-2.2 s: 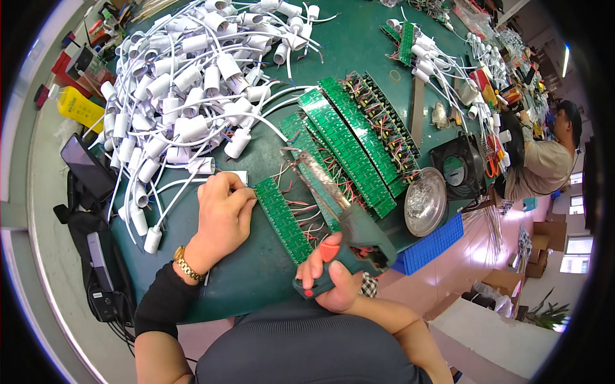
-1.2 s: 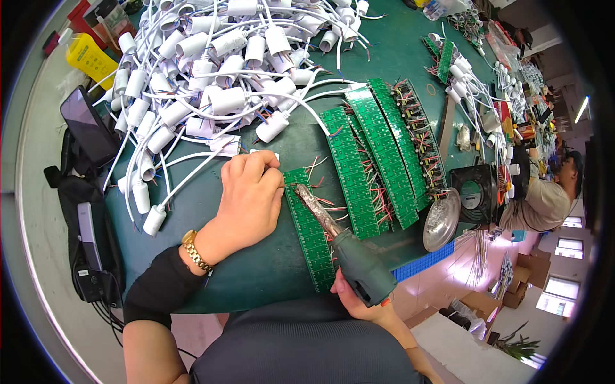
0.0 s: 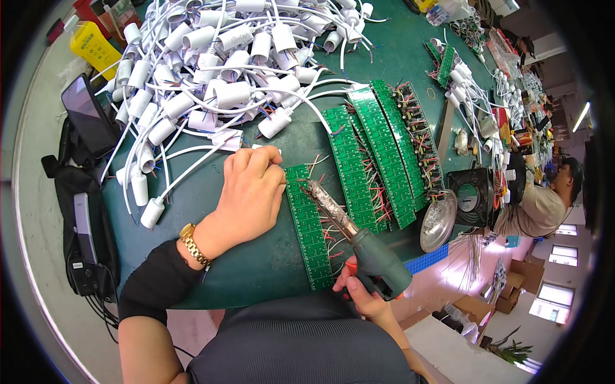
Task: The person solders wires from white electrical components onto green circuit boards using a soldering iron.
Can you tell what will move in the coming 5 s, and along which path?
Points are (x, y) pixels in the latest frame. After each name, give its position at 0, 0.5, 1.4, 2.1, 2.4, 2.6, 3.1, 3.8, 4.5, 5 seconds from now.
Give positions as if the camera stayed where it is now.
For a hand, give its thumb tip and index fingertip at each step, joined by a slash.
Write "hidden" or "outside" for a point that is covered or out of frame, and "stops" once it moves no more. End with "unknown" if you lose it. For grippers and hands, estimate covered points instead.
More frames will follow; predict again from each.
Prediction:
dark green soldering gun: (370, 250) (370, 245) (378, 246) (356, 251) (349, 252) (350, 251) (384, 237) (369, 233) (364, 229) (360, 234)
white lamp socket with cable: hidden hidden hidden (266, 191) (267, 191) (266, 191) (266, 190) (263, 178) stops
white lamp socket with cable: (152, 213) (152, 213) (152, 213) (152, 213) (152, 213) (152, 213) (152, 213) (152, 213) (131, 212) (63, 161)
left hand: (276, 187)/(280, 180) (277, 187)/(280, 180) (273, 193)/(274, 186) (272, 192)/(273, 188) (271, 191)/(273, 187) (272, 192)/(273, 188) (271, 190)/(272, 186) (278, 236)/(260, 235) (140, 219)/(126, 198) (50, 144)/(53, 109)
right hand: (344, 279)/(347, 262) (346, 274)/(349, 251) (352, 274)/(356, 252) (338, 275)/(341, 262) (334, 275)/(335, 268) (335, 274)/(335, 269) (358, 270)/(357, 243) (333, 267)/(343, 236) (332, 267)/(341, 236) (324, 269)/(334, 240)

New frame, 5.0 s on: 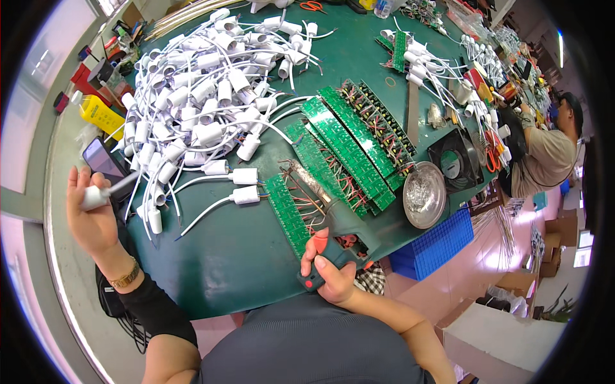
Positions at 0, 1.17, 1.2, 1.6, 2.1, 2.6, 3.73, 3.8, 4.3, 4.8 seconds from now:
dark green soldering gun: (341, 223) (383, 225) (385, 232) (358, 252) (356, 253) (358, 253) (349, 262) (349, 262) (344, 260) (354, 258)
white lamp socket with cable: (94, 198) (256, 213) (257, 212) (254, 206) (264, 212) hidden (258, 210) (258, 210) (260, 210) hidden
left hand: (83, 185)/(81, 162) (265, 224)/(267, 215) (266, 222)/(267, 214) (265, 215)/(266, 211) (267, 216)/(267, 207) (264, 213)/(263, 207) stops
right hand: (315, 261)/(318, 233) (354, 262)/(355, 241) (354, 264)/(355, 247) (337, 285)/(339, 262) (335, 282)/(337, 266) (336, 283)/(337, 262) (331, 292)/(331, 273) (332, 293)/(331, 273) (331, 290)/(329, 273) (335, 282)/(335, 264)

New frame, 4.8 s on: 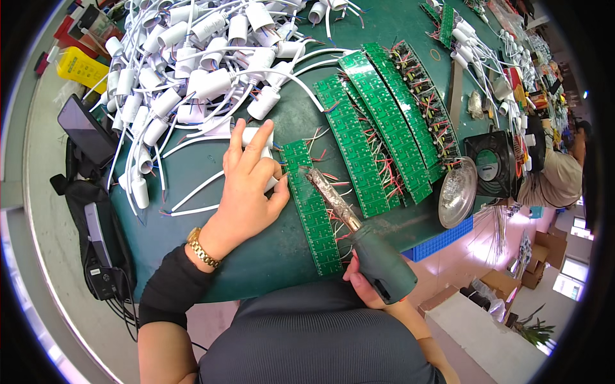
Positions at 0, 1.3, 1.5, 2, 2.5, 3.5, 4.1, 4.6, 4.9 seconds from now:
dark green soldering gun: (373, 250) (376, 244) (366, 248) (364, 249) (367, 247) (361, 252) (385, 248) (392, 218) (376, 228)
right hand: (348, 274)/(351, 255) (347, 278)/(352, 247) (342, 279)/(346, 255) (343, 279)/(347, 258) (345, 279)/(348, 263) (343, 278)/(347, 269) (354, 283)/(360, 248) (348, 263)/(360, 221) (333, 266)/(345, 227)

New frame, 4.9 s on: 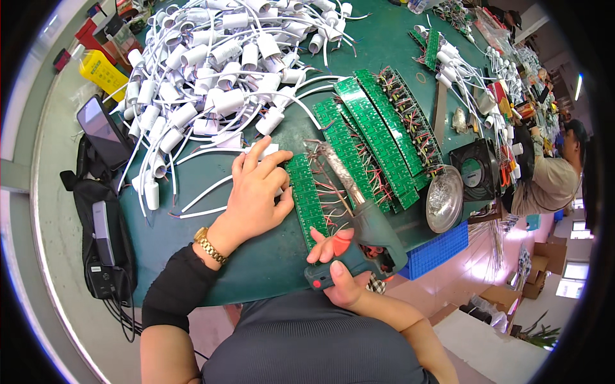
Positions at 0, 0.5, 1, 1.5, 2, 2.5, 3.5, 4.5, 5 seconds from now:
dark green soldering gun: (369, 228) (366, 227) (364, 231) (376, 224) (373, 227) (374, 229) (368, 236) (375, 264) (350, 269)
white lamp socket with cable: (228, 103) (228, 103) (228, 103) (234, 100) (132, 63) (239, 196) (281, 213) stops
left hand: (284, 190)/(281, 188) (283, 192)/(281, 189) (246, 215)/(252, 195) (232, 112)/(240, 92) (152, 68)/(138, 52) (248, 189)/(262, 155) (291, 229)/(292, 219) (284, 204)/(290, 202) (283, 205)/(288, 202)
right hand: (331, 265)/(341, 228) (327, 267)/(335, 230) (330, 269)/(339, 233) (341, 264)/(350, 230) (341, 266)/(347, 230) (343, 267)/(348, 231) (334, 273)/(340, 236) (346, 298)/(351, 267) (331, 298)/(333, 281)

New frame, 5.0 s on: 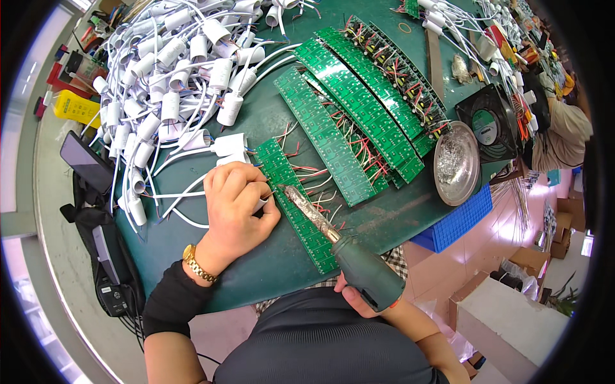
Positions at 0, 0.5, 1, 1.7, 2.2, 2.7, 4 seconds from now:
dark green soldering gun: (356, 259) (355, 256) (383, 254) (392, 257) (368, 270) (379, 264) (393, 249)
right hand: (337, 294)/(336, 275) (337, 291)/(335, 270) (351, 290)/(351, 258) (358, 292)/(361, 257) (344, 295)/(342, 270) (348, 292)/(350, 269) (358, 293)/(360, 252)

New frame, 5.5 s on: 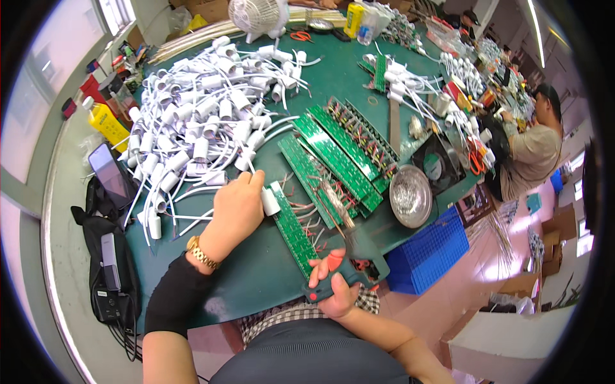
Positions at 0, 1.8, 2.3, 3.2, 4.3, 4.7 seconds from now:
dark green soldering gun: (357, 248) (359, 259) (353, 259) (372, 274) (374, 279) (378, 272)
white lamp socket with cable: hidden (272, 251) (269, 244) stops
left hand: (254, 193)/(258, 182) (281, 251)/(281, 241) (277, 248)/(275, 238) (272, 237)/(271, 232) stops
right hand: (337, 278)/(333, 250) (332, 291)/(331, 257) (328, 296)/(326, 262) (349, 306)/(347, 275) (349, 305)/(346, 288) (350, 296)/(353, 287)

